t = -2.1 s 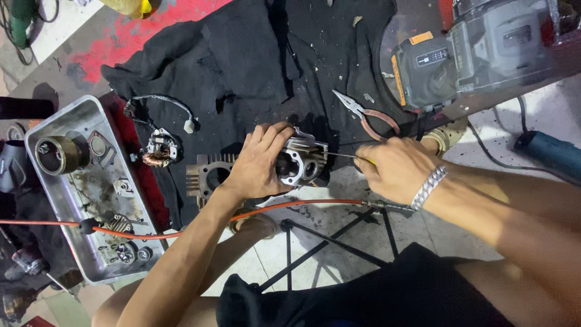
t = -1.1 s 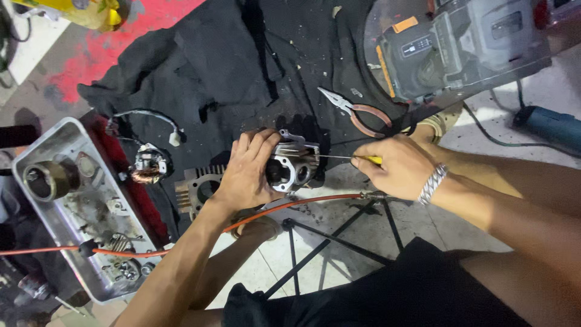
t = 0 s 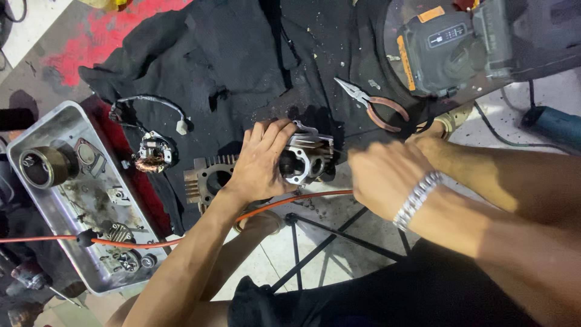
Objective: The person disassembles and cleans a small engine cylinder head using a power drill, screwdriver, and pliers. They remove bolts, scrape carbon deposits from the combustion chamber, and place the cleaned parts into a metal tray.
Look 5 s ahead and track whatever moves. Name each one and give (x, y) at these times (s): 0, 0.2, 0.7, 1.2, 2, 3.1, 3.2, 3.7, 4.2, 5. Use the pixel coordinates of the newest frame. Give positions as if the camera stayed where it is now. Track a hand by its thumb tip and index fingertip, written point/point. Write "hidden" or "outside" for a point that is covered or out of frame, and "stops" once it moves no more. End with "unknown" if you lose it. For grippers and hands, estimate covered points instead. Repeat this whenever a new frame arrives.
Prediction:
silver finned cylinder head: (303, 156) (303, 157) (301, 161) (301, 150) (298, 165) (300, 178) (303, 178) (292, 168) (305, 212) (292, 224)
yellow-handled screwdriver: (345, 152) (340, 149) (329, 142) (331, 159) (334, 188) (332, 217) (341, 196) (389, 205) (364, 179) (364, 186)
left hand: (297, 180)/(294, 125) (294, 183)/(293, 126) (297, 186)/(293, 127) (294, 179)/(292, 129) (295, 189)/(292, 130) (300, 208)/(295, 170) (296, 211)/(300, 177) (298, 190)/(260, 146) (275, 178)/(308, 170) (279, 178)/(314, 176)
right hand: (363, 176)/(368, 168) (358, 204)/(356, 168) (346, 168)/(350, 158) (302, 192)/(306, 185) (346, 196)/(349, 195) (329, 229)/(326, 222) (334, 202)/(332, 201) (382, 235)/(375, 229) (342, 219)/(351, 201) (325, 238)/(346, 212)

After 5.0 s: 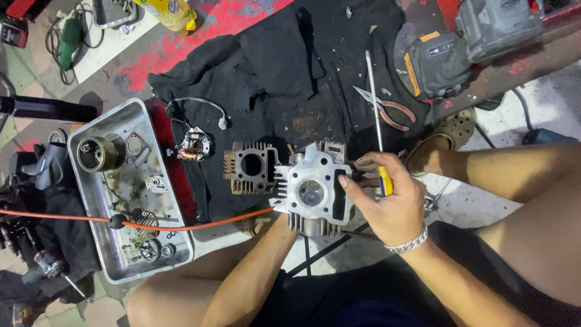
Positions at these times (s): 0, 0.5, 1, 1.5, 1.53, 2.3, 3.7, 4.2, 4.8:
silver finned cylinder head: (314, 189) (326, 186) (328, 176) (322, 152) (323, 152) (323, 141) (320, 140) (322, 135) (326, 138)
yellow-handled screwdriver: (379, 134) (392, 133) (393, 128) (387, 164) (387, 163) (363, 118) (357, 119) (370, 120) (373, 117)
left hand: (303, 160)/(333, 160) (310, 159)/(340, 163) (299, 160)/(317, 164) (329, 172)/(301, 122) (328, 171)/(302, 122) (326, 159)/(306, 117) (324, 161)/(306, 118) (324, 155)/(307, 115) (328, 159)/(308, 117)
right hand: (346, 182)/(364, 158) (357, 173)/(374, 156) (374, 157)/(378, 141) (394, 174)/(398, 163) (394, 173)/(398, 162) (374, 118)/(375, 116) (358, 117)/(356, 118) (369, 124)/(369, 123) (376, 119)/(375, 119)

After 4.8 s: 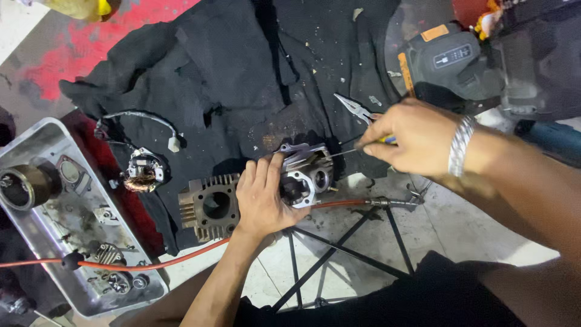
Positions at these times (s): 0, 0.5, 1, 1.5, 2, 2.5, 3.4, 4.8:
silver finned cylinder head: (305, 176) (303, 176) (304, 178) (304, 177) (301, 180) (284, 176) (272, 170) (315, 167)
yellow-handled screwdriver: (361, 148) (359, 147) (369, 148) (355, 149) (359, 147) (344, 169) (414, 159) (414, 175)
left hand: (309, 199)/(281, 152) (308, 199)/(280, 151) (309, 203)/(280, 155) (309, 198)/(281, 152) (311, 202)/(278, 154) (288, 202)/(286, 146) (312, 173)/(312, 137) (300, 194)/(316, 137)
right hand: (366, 155)/(364, 149) (367, 153)/(359, 145) (376, 155)/(371, 142) (361, 153)/(352, 147) (366, 157)/(361, 147) (354, 181)/(353, 169) (429, 193)/(438, 170) (425, 191)/(427, 172)

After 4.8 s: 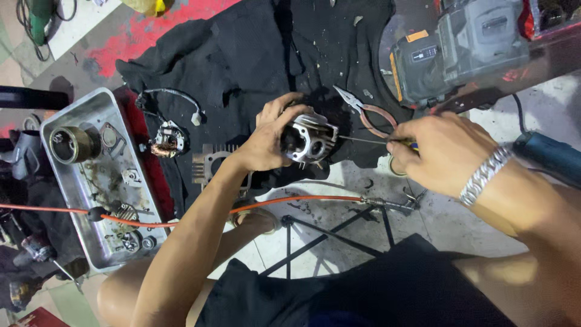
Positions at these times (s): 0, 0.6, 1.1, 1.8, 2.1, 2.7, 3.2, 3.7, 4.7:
silver finned cylinder head: (307, 139) (298, 143) (296, 143) (305, 147) (303, 148) (303, 144) (312, 144) (317, 146) (313, 142)
yellow-handled screwdriver: (383, 143) (354, 148) (332, 145) (351, 147) (358, 148) (348, 151) (369, 155) (358, 154) (366, 152)
left hand: (293, 163)/(309, 111) (276, 160)/(298, 108) (274, 158)/(294, 105) (287, 164)/(308, 115) stops
right hand: (389, 153)/(396, 143) (361, 150)/(360, 147) (335, 143)/(335, 141) (359, 153)/(360, 156) (365, 148)/(364, 145) (349, 153)/(347, 148) (377, 158)/(369, 160) (360, 156)/(356, 158) (369, 157)/(369, 156)

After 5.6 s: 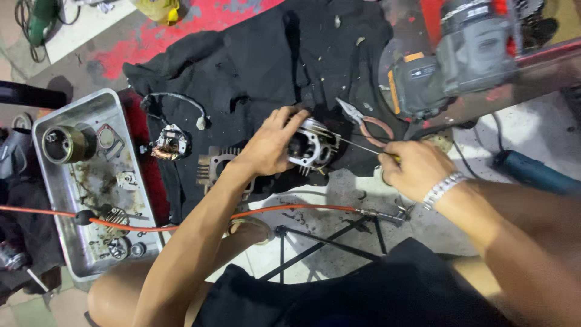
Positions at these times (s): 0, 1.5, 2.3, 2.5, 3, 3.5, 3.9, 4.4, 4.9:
silver finned cylinder head: (311, 145) (288, 131) (297, 124) (300, 120) (302, 119) (300, 118) (299, 120) (302, 101) (306, 85)
yellow-handled screwdriver: (375, 153) (351, 93) stops
metal air blow gun with orange hose: (404, 213) (383, 218) (373, 170) (362, 166) (365, 152) (369, 152) (369, 152) (394, 155) (388, 155)
left hand: (286, 160)/(305, 113) (353, 219)/(344, 225) (297, 167)/(268, 125) (301, 163)/(273, 119) (291, 172)/(274, 119) (257, 156)/(264, 112) (255, 158)/(263, 113) (271, 132)/(267, 84) (276, 97)/(261, 80)
right hand: (380, 161)/(383, 158) (357, 203)/(383, 225) (359, 166)/(353, 182) (340, 161)/(337, 180) (343, 149)/(341, 159) (345, 152)/(343, 160) (346, 152)/(347, 159) (376, 154)/(362, 161) (373, 155)/(361, 156)

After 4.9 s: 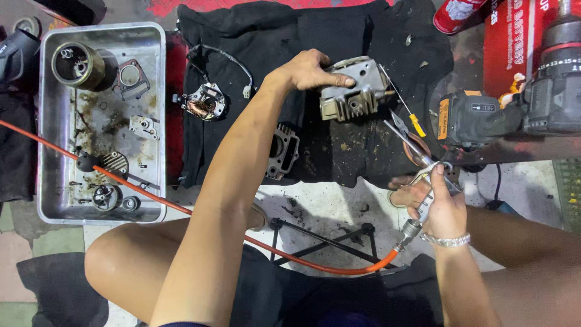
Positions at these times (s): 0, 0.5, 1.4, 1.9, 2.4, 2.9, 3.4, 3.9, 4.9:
silver finned cylinder head: (352, 89) (352, 85) (358, 88) (338, 83) (352, 85) (340, 103) (340, 114) (358, 112) (124, 141)
metal air blow gun with orange hose: (433, 171) (431, 173) (428, 163) (424, 159) (420, 155) (419, 170) (413, 169) (424, 170) (408, 139)
left hand: (348, 87)/(325, 69) (353, 77)/(326, 71) (361, 86)/(331, 75) (331, 68)/(320, 80) (347, 75)/(318, 97) (342, 115)/(324, 118) (342, 131)/(324, 114) (364, 137)/(331, 101) (91, 170)/(74, 172)
right hand: (439, 164)/(415, 164) (427, 172)/(412, 183) (415, 156)/(404, 152) (419, 154)/(403, 155) (412, 151)/(400, 148) (412, 165)/(398, 164) (405, 167)/(391, 163) (416, 165)/(404, 162) (294, 174)/(323, 121)

